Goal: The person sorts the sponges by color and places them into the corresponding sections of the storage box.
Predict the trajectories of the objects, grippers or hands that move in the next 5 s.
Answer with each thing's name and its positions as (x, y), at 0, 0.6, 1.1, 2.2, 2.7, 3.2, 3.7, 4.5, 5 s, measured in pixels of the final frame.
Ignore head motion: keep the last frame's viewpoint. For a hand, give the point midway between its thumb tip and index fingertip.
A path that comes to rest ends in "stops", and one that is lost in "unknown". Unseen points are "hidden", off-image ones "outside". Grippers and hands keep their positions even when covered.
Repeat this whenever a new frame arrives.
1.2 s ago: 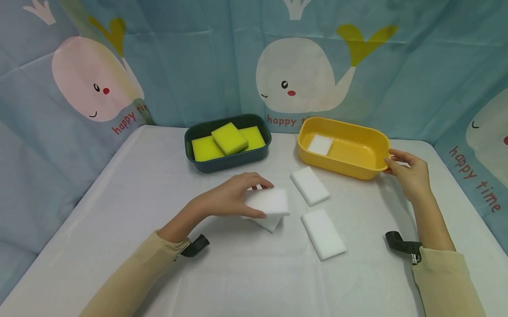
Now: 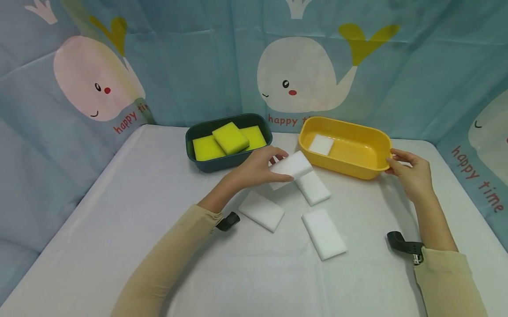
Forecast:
white rectangular sponge: (291, 168) (304, 169) (317, 163) (343, 142) (348, 137) (349, 146) (346, 151) stops
left hand: (285, 168) (300, 169) (311, 163) (336, 146) (343, 140) (347, 144) (343, 141) (338, 137) (328, 142)

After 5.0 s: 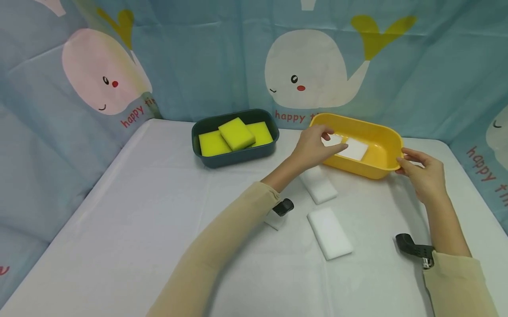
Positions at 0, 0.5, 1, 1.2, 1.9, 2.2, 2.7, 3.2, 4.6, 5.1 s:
white rectangular sponge: (275, 220) (275, 220) (275, 220) (275, 220) (275, 220) (270, 210) (270, 210) (272, 209) (278, 185) (295, 169)
left hand: (337, 140) (319, 148) (299, 166) (294, 172) (273, 197) (269, 211) (266, 212) (269, 209) (275, 185) (288, 170)

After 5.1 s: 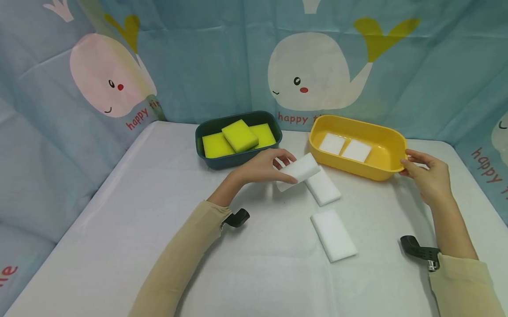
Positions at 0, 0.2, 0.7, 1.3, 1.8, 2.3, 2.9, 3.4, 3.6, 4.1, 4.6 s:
white rectangular sponge: (298, 171) (305, 164) (319, 150) (328, 144) (334, 138) (336, 132) (340, 130) (335, 142) stops
left hand: (291, 172) (297, 165) (311, 153) (321, 145) (327, 138) (328, 134) (336, 134) (337, 133) (337, 130) (333, 134) (324, 142)

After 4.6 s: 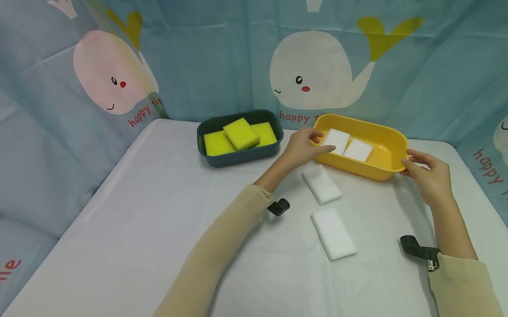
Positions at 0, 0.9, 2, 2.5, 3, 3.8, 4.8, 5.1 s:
white rectangular sponge: (321, 184) (321, 184) (323, 190) (322, 187) (322, 181) (328, 175) (356, 150) (363, 146)
left hand: (325, 141) (315, 167) (308, 182) (307, 179) (306, 174) (311, 171) (339, 152) (346, 148)

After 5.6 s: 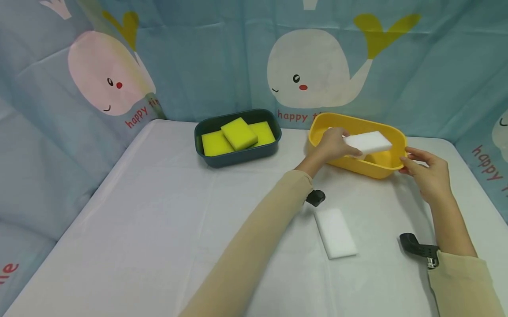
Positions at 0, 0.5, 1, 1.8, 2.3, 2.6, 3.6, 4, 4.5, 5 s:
white rectangular sponge: (336, 233) (336, 233) (336, 233) (336, 233) (336, 233) (336, 233) (336, 233) (335, 232) (337, 230) (334, 218)
left hand: (352, 144) (355, 142) (350, 139) (335, 143) (329, 160) (326, 171) (329, 217) (326, 218) (325, 216) (321, 206)

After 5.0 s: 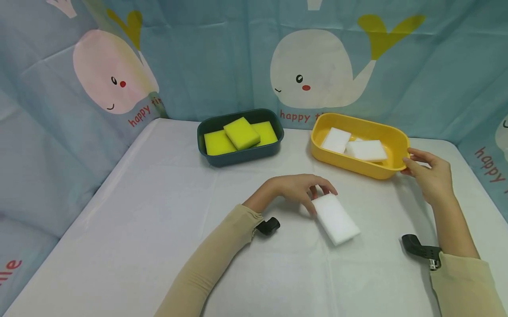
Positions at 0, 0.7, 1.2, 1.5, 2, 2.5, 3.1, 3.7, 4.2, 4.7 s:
white rectangular sponge: (336, 218) (336, 204) (341, 188) (342, 174) (343, 153) (346, 138) (343, 131) (342, 134) stops
left hand: (323, 206) (321, 192) (322, 182) (323, 170) (323, 152) (328, 141) (327, 137) (330, 140) (326, 132) (327, 135)

